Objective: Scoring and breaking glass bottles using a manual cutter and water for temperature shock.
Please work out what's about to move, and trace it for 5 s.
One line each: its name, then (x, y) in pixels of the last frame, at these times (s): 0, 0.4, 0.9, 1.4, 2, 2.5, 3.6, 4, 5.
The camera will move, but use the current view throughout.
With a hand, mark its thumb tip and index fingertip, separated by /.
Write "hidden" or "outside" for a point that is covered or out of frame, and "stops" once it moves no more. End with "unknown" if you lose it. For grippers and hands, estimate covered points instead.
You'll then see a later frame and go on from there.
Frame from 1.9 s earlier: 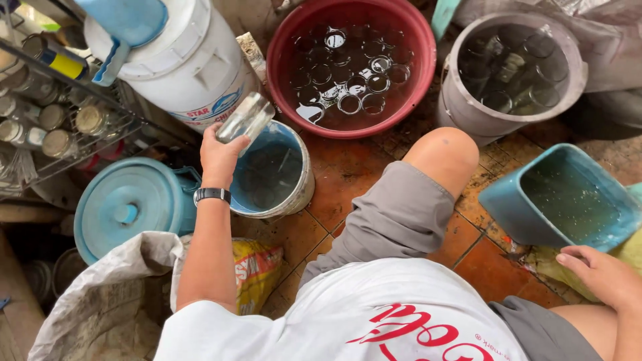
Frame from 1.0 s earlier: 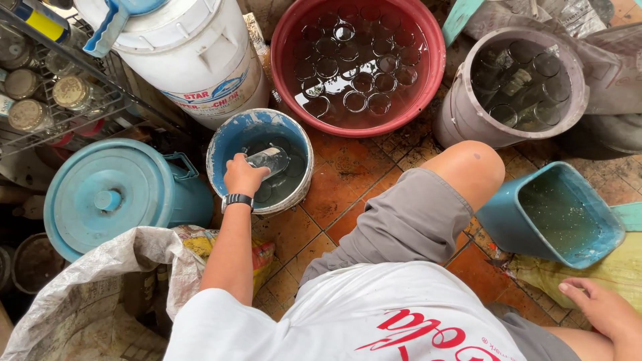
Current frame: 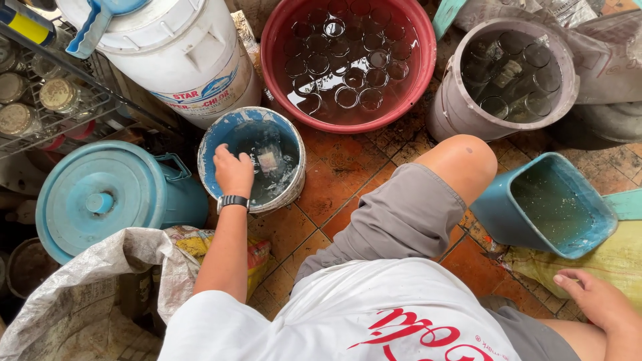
left hand: (239, 155)/(226, 146) (223, 149)/(214, 139) (226, 147)/(218, 138) (230, 140)/(223, 130) (348, 199)/(349, 194) (340, 210)/(326, 223) (310, 241)/(304, 241) (305, 242)/(297, 241) (315, 238)/(308, 238)

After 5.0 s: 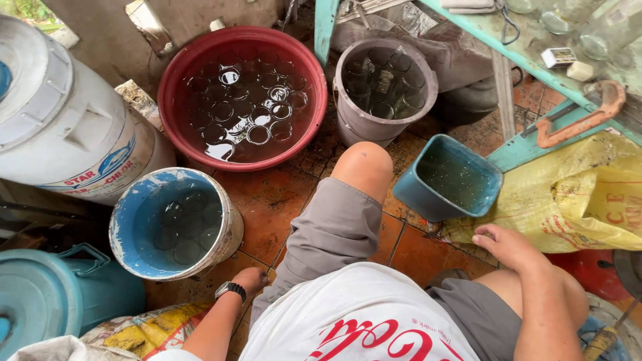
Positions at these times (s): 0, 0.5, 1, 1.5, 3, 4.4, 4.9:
left hand: (269, 280)/(262, 283) (274, 273)/(278, 271) unknown
right hand: (473, 237)/(474, 234) (476, 233)/(477, 230) (528, 233)/(527, 238) (495, 224)/(498, 230) (383, 169)/(394, 170) (395, 160)/(407, 156) (399, 162)/(408, 157)

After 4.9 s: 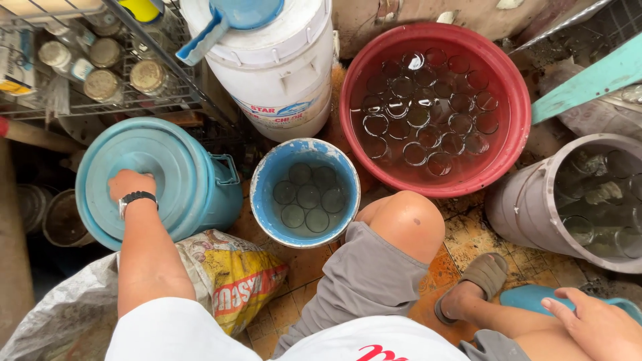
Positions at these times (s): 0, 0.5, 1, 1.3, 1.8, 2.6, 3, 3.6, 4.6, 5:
round light blue bucket lid: (140, 180) (165, 172) (281, 175) (353, 136) (361, 137) (370, 138) stops
blue plastic water dipper: (241, 14) (241, 14) (241, 14) (241, 14) (241, 14) outside (200, 3) (100, 162) (174, 184) (162, 184)
left hand: (145, 174)/(138, 184) (178, 165)/(168, 165) (285, 170)/(283, 153) (353, 139)/(352, 130) (368, 135)/(369, 133) (205, 52)/(192, 35) (189, 49)/(176, 16) (77, 194)/(64, 209) (173, 201)/(168, 215) (139, 199)/(147, 214)
right hand: (546, 299)/(557, 296) (541, 305)/(544, 306) (528, 313)/(527, 308) (493, 297)/(495, 285) (490, 278)/(494, 277) (469, 268)/(485, 277) (471, 271)/(475, 264) (480, 274)/(483, 266) (489, 278)/(496, 282) (494, 279)/(499, 280)

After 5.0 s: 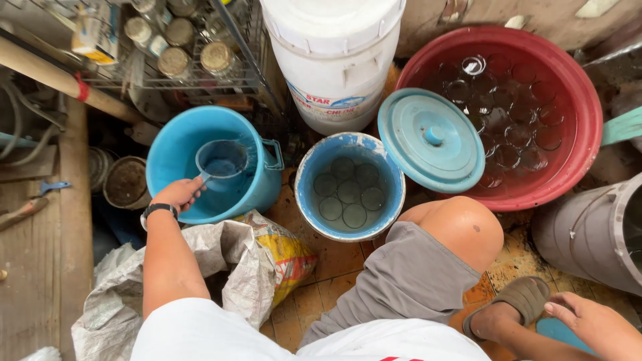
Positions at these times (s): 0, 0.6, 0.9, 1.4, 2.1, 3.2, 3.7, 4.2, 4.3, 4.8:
blue plastic water dipper: (222, 163) (222, 150) (269, 162) (295, 159) (263, 142) (231, 172) (205, 171) (211, 142) (228, 140) (294, 164)
left hand: (200, 174)/(204, 190) (187, 169)/(194, 184) (234, 169)/(228, 182) (281, 181)/(265, 184) (231, 167)/(224, 178) (226, 186)/(218, 197) (179, 187)/(184, 194) (174, 167)/(182, 178) (188, 166)/(195, 177) (267, 176)/(254, 183)
right hand: (546, 304)/(549, 305) (549, 309)/(549, 304) (557, 318)/(557, 311) (556, 321)/(556, 314) (543, 312)/(543, 307) (538, 307)/(543, 309) (537, 301)/(539, 300) (540, 306)/(542, 302) (542, 309)/(542, 304) (549, 316)/(553, 324)

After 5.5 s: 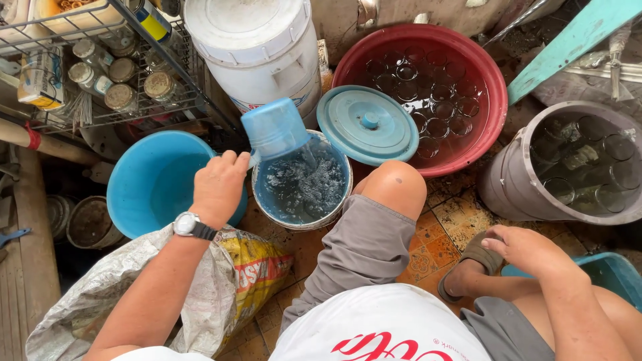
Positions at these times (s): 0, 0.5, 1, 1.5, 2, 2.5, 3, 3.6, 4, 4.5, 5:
blue plastic water dipper: (274, 129) (172, 164) (188, 177) (191, 190) (150, 175) (187, 148) (281, 170) (274, 131) (249, 132) (175, 90) outside
left hand: (236, 172)/(242, 160) (156, 194)/(155, 182) (180, 203)/(185, 204) (179, 205)/(178, 213) (131, 197)/(142, 201) (157, 191)/(168, 186) (256, 186)/(254, 194) (250, 175)/(249, 175) (233, 182)/(229, 177) (174, 152)/(172, 147) (209, 53)/(211, 29)
right hand: (486, 241)/(491, 246) (481, 239)/(483, 236) (481, 238)/(487, 240) (481, 237)/(486, 238) (488, 239)/(493, 244) (495, 245)/(499, 250) (493, 246)/(508, 261) (491, 243)/(506, 257) (489, 245)/(501, 257) (485, 243)/(492, 251) (489, 244)/(492, 239)

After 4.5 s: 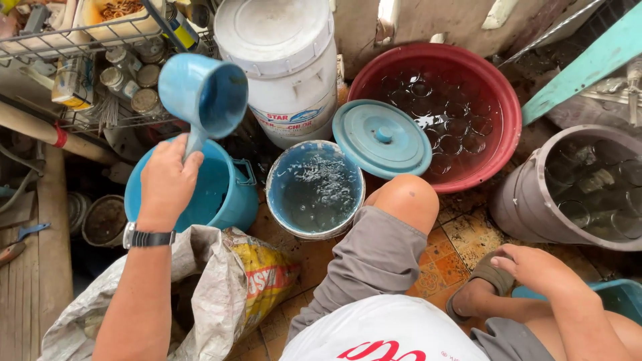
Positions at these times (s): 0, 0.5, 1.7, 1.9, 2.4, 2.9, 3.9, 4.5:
round light blue bucket lid: (382, 137) (382, 137) (371, 139) (372, 135) (380, 132) (311, 149) (164, 181) (176, 185)
blue plastic water dipper: (204, 95) (257, 13) (265, 32) stops
left hand: (197, 154)/(195, 149) (234, 63)/(237, 40) (378, 133)/(377, 134) (379, 127)/(381, 130) (367, 125)/(374, 129) (300, 150)/(305, 137) (160, 183)/(159, 188) (181, 191)/(171, 176)
right hand: (495, 259)/(502, 268) (499, 261)/(502, 257) (495, 246)/(495, 243) (495, 251)/(495, 239) (494, 252)/(496, 249) (499, 262)/(503, 261) (501, 266)/(506, 266) (497, 263)/(502, 262)

